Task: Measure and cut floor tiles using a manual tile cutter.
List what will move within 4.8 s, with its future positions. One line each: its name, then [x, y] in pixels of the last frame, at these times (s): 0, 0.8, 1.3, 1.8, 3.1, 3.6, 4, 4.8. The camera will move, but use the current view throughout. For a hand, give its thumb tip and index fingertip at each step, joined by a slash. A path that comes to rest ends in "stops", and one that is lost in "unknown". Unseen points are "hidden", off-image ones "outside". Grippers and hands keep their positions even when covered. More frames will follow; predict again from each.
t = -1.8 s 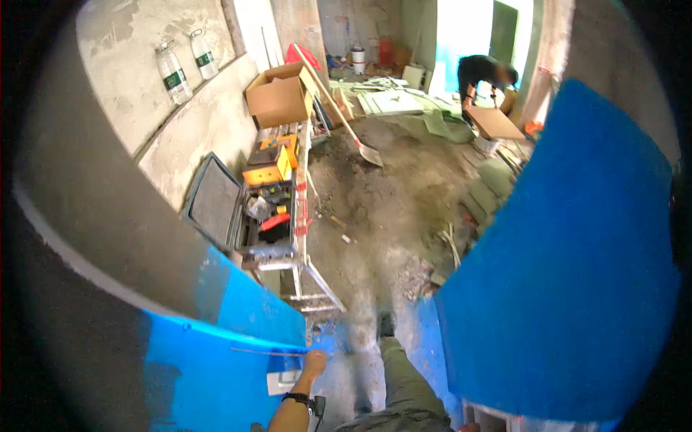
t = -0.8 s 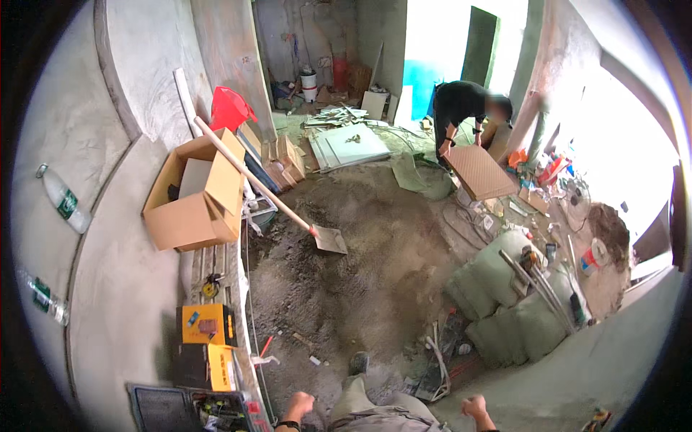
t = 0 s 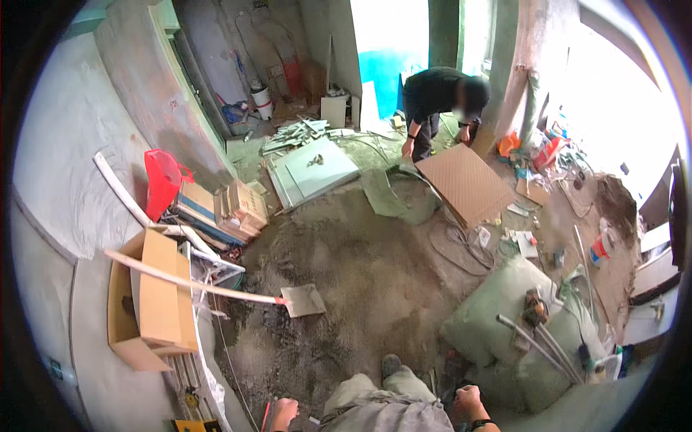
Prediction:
left hand: [297, 400]/[298, 404] [310, 262]/[310, 268] [304, 230]/[305, 235] [306, 192]/[308, 195] [325, 128]/[325, 133] [335, 127]/[335, 132] [335, 121]/[335, 123] [313, 128]/[314, 130]
right hand: [457, 390]/[456, 393] [459, 278]/[461, 281] [432, 199]/[435, 204] [412, 152]/[414, 156] [365, 91]/[366, 92] [357, 86]/[359, 87] [347, 95]/[349, 96] [307, 128]/[308, 125]

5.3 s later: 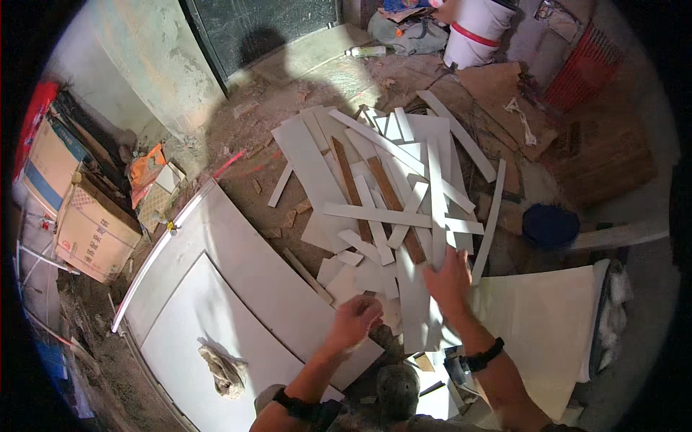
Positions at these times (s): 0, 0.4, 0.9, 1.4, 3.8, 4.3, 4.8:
crumpled beige rag: [224, 370] [224, 370] [224, 370] [224, 370] [222, 377] [239, 385] hidden
rectangular white tile piece: [417, 292] [417, 292] [430, 285] [418, 285] hidden hidden [318, 382]
long narrow white tile strip: [438, 203] [441, 197] [457, 222] [457, 222] hidden hidden hidden
left hand: [378, 301]/[379, 306] [383, 324]/[380, 327] [405, 336]/[405, 330] [403, 316]/[401, 321] [232, 385]/[221, 379] [268, 405]/[241, 394] outside
right hand: [430, 266]/[447, 249] [471, 274]/[482, 267] [463, 299]/[462, 298] [458, 301]/[456, 292] unknown

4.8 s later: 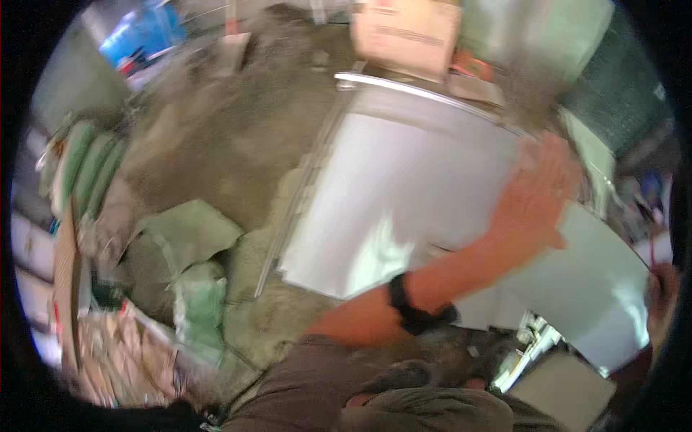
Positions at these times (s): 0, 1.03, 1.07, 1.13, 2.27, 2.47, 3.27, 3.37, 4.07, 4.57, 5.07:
rectangular white tile piece: [578, 281] [493, 197] [482, 196] [459, 188] [353, 216] [364, 217] [351, 200] stops
left hand: [559, 235]/[568, 160] [527, 163]/[508, 164] [516, 165]/[496, 170] [491, 168]/[470, 176] [331, 222]/[315, 219] [333, 221]/[321, 216] [313, 248]/[303, 234] [310, 249]/[299, 236] [316, 250]/[304, 235] [312, 249]/[301, 232] [311, 245]/[302, 231]
right hand: [654, 281]/[654, 276] [510, 328]/[501, 332] [506, 331]/[499, 335] [501, 333]/[495, 335] [512, 277]/[516, 282] [501, 287]/[510, 289] [491, 304]/[509, 306] [489, 313]/[507, 315] [489, 313]/[510, 316] [488, 311]/[510, 310] [495, 306]/[512, 308]

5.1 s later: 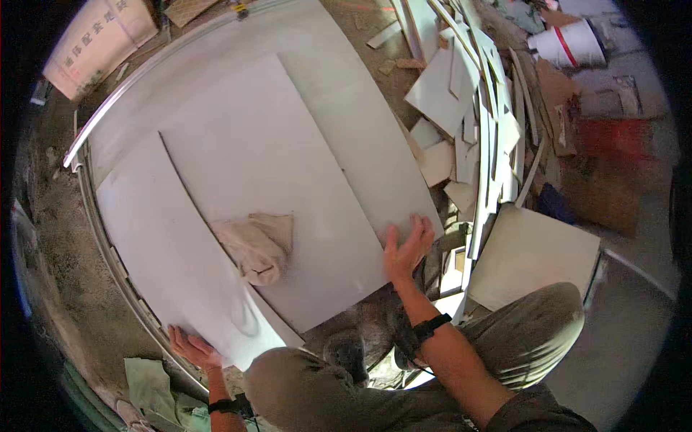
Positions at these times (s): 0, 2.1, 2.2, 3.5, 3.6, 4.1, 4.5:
left hand: [191, 336]/[177, 327] [324, 303]/[326, 297] [325, 303]/[326, 298] [188, 324]/[172, 326] [192, 325]/[175, 326] [191, 330]/[178, 331] [189, 327]/[173, 327]
right hand: [396, 228]/[420, 216] [380, 273]/[377, 268] [379, 273]/[377, 269] [394, 219]/[418, 211] [394, 222]/[418, 214] stops

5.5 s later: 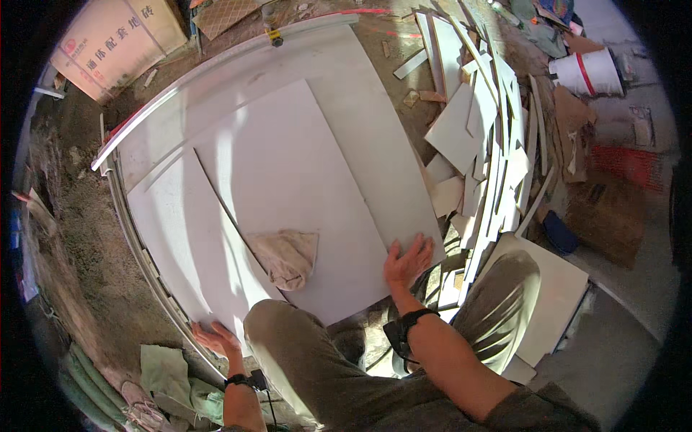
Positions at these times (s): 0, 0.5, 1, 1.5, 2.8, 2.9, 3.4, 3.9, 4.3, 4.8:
left hand: [211, 323]/[195, 323] [209, 326]/[191, 325] [203, 327]/[191, 327] [208, 323]/[192, 323] outside outside outside outside outside outside
right hand: [398, 242]/[422, 233] [394, 248]/[420, 236] [398, 247]/[421, 234] [398, 249]/[418, 236] [574, 353]/[575, 344] [561, 374]/[563, 365] [609, 365]/[602, 367] [597, 344]/[595, 333] [582, 396]/[582, 389] [579, 394]/[575, 394]

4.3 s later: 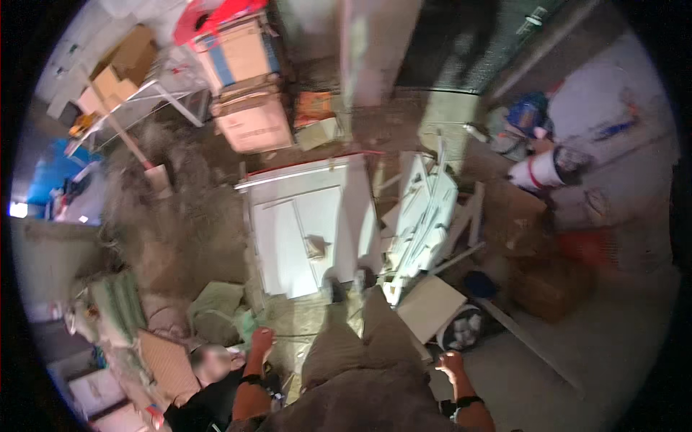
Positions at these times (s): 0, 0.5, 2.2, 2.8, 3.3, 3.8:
crumpled beige rag: [315, 247] [315, 247] [345, 262] [374, 258] stops
rectangular white tile piece: [284, 251] [284, 251] [264, 250] [269, 253] [289, 256] [387, 238]
left hand: [260, 334]/[261, 333] [255, 372]/[257, 374] [261, 290]/[262, 291] [263, 280]/[259, 279] [273, 278]/[277, 282] [267, 294]/[269, 294]
right hand: [432, 356]/[436, 355] [419, 342]/[418, 344] [355, 266]/[361, 264] [339, 265]/[345, 260] [308, 251]/[309, 260] [404, 250]/[404, 253]

